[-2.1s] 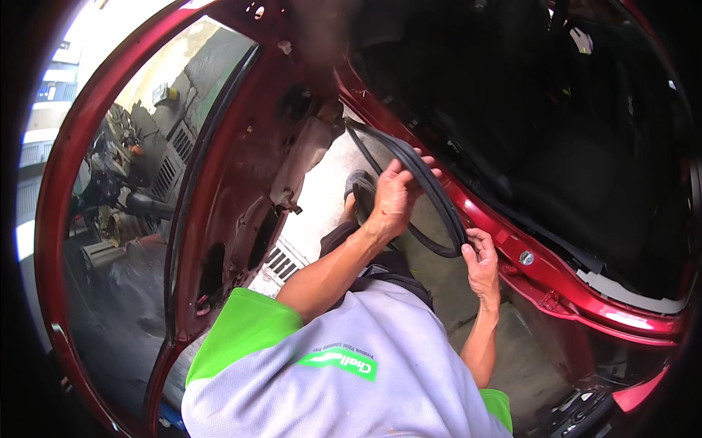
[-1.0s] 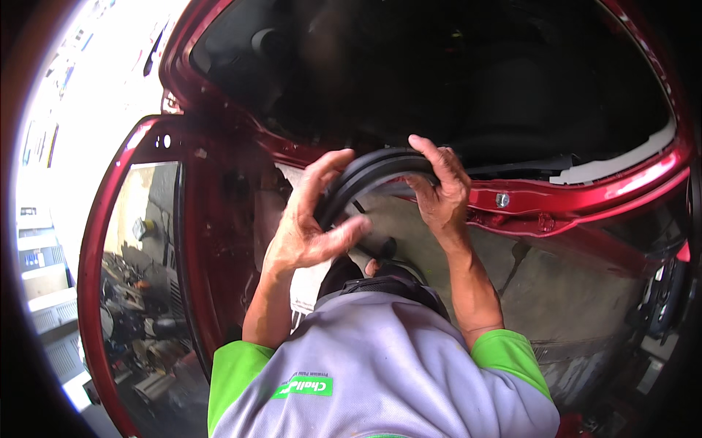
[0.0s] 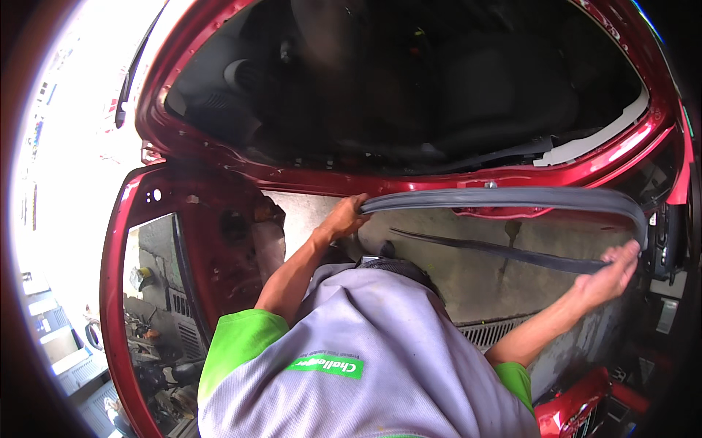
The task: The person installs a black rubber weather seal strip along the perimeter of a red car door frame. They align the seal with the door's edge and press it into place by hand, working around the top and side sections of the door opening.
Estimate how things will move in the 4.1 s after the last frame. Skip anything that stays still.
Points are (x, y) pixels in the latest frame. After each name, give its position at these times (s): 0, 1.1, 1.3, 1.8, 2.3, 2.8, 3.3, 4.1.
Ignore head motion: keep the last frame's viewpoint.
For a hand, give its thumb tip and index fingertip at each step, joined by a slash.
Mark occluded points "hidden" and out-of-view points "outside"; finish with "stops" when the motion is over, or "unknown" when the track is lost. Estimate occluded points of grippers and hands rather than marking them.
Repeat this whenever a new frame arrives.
black rubber weather seal strip: (526, 197) (533, 264) (544, 320) (551, 328) (566, 330) (588, 354) (578, 332) (600, 275)
left hand: (368, 215)/(369, 204) (486, 316)/(494, 298) (485, 330)/(489, 314) (454, 281)/(459, 269) (455, 270)/(453, 249) (484, 345)/(482, 323) (517, 349)/(516, 341) (545, 327)/(550, 315)
right hand: (635, 245)/(631, 237) (498, 306)/(498, 286) (539, 328)/(538, 311) (602, 380)/(605, 368) (600, 395)/(606, 382) (574, 367)/(586, 346) (557, 349)/(562, 335) (509, 346)/(505, 335)

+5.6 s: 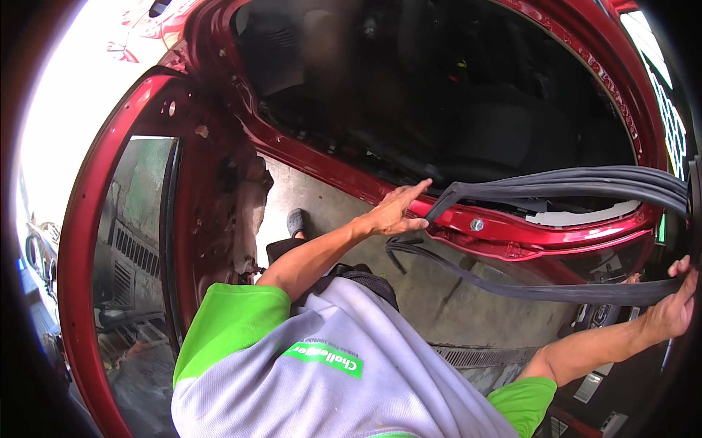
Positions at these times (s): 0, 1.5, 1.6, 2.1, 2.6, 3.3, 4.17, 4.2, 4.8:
black rubber weather seal strip: (581, 182) (577, 153) (580, 183) (580, 175) (623, 178) (630, 170) (631, 162) stops
left hand: (425, 227)/(422, 176) (574, 121)/(588, 103) (581, 162)/(598, 153) (490, 131)/(492, 114) (591, 129)/(588, 97) (594, 142)/(584, 113) (603, 135)/(610, 114) (601, 136)/(608, 114) (593, 127)/(591, 103)

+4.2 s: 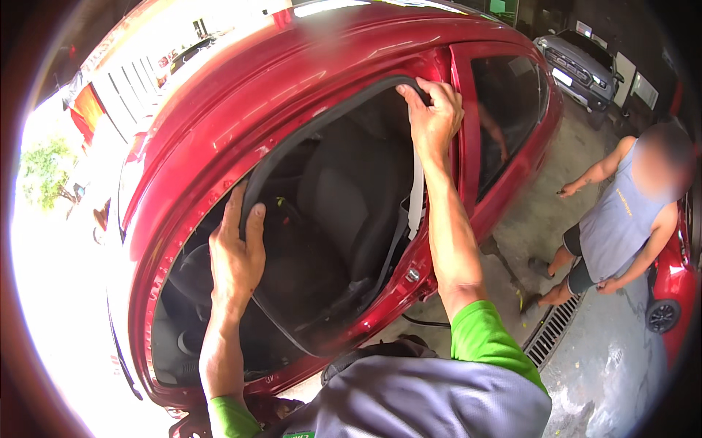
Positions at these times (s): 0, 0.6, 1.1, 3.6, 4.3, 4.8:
black rubber weather seal strip: (329, 115) (326, 125) (307, 133) (163, 315) (218, 219) (245, 195)
left hand: (261, 211)/(244, 184) (263, 207)/(246, 192) (260, 211)/(240, 195) (162, 374)/(149, 368) (176, 327)/(169, 326) (177, 320)/(171, 320)
right hand: (403, 88)/(418, 82) (389, 69)/(391, 66) (376, 86)/(373, 66) (269, 135)/(261, 98) (259, 167)/(248, 103) (270, 166)/(282, 93)

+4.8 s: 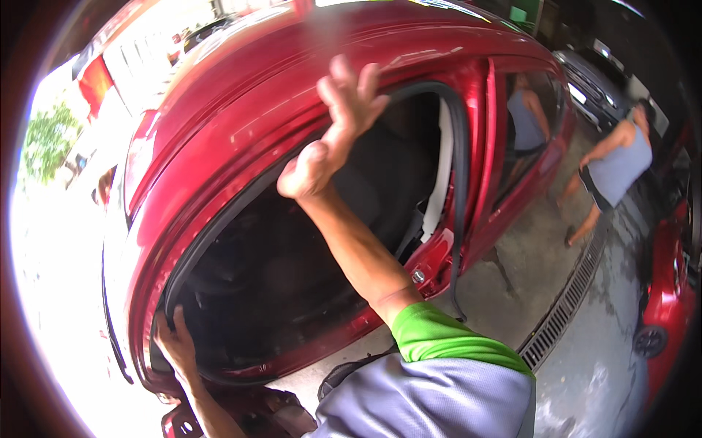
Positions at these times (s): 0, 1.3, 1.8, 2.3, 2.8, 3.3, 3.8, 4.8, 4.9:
black rubber weather seal strip: (263, 182) (276, 200) (180, 269) (164, 298) (158, 340) (153, 364) (152, 365) (165, 323) (166, 319)
left hand: (175, 308)/(168, 308) (186, 305)/(170, 304) (182, 313)/(174, 314) (192, 339)/(174, 334) (181, 368)/(172, 372) (171, 360)/(165, 370) (175, 362)/(168, 373) (193, 368)/(199, 373) (197, 367)/(202, 371)
right hand: (309, 155)/(328, 77) (332, 216)/(357, 125) (232, 271)/(209, 182) (185, 312)/(146, 249) (139, 337)/(117, 312) (142, 373)/(122, 354) (151, 382)/(129, 371) (185, 385)/(171, 390) (182, 389)/(169, 389)

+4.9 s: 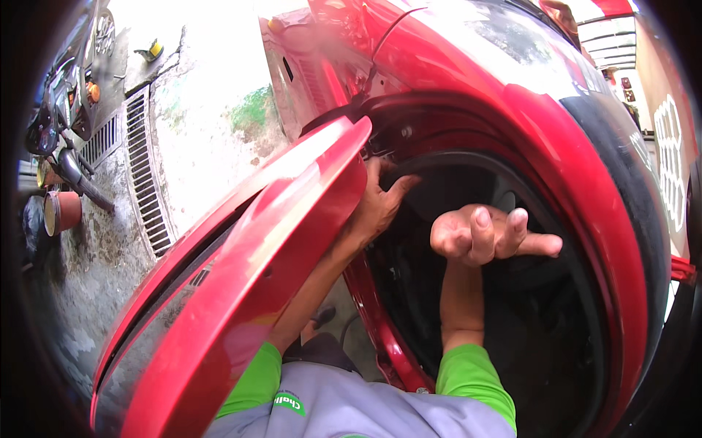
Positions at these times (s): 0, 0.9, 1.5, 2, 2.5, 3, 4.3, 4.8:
black rubber weather seal strip: (526, 188) (539, 207) (530, 183) (532, 186) (540, 239) (538, 242) (445, 422) (435, 409)
left hand: (416, 175)/(398, 170) (417, 160)/(397, 143) (395, 168)/(385, 158) (385, 172)/(374, 158) (380, 172)/(372, 178) (312, 293)/(305, 289) (271, 340)/(261, 333) (352, 399)/(359, 384)
right hand: (453, 241)/(471, 214) (384, 170)/(384, 155) (410, 180)/(417, 170) (404, 165)/(409, 165) (491, 241)/(485, 212) (558, 249)/(579, 210) (380, 406)/(387, 412) (375, 402)/(365, 393)

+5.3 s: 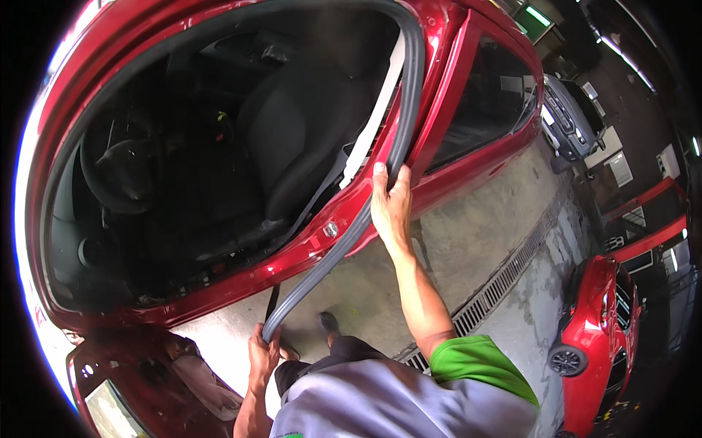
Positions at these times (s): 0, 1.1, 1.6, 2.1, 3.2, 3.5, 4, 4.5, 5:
black rubber weather seal strip: (404, 131) (382, 173) (392, 168) (399, 163) (393, 177) (391, 186) (440, 121) (382, 187) (376, 187)
left hand: (276, 330)/(271, 335) (270, 357)/(269, 363) (286, 349)/(280, 348) (323, 257)/(316, 261) (331, 228)/(329, 235) (338, 219)/(335, 224) (353, 191)/(343, 203) (343, 200)/(333, 206) (343, 204)/(330, 206)
right hand: (377, 167)/(385, 172) (404, 98)/(418, 98) (408, 102)/(417, 105) (343, 80)/(351, 62) (334, 135)/(331, 108) (342, 157)/(338, 131) (319, 163)/(315, 139) (328, 164)/(327, 142) (346, 206)/(335, 190)

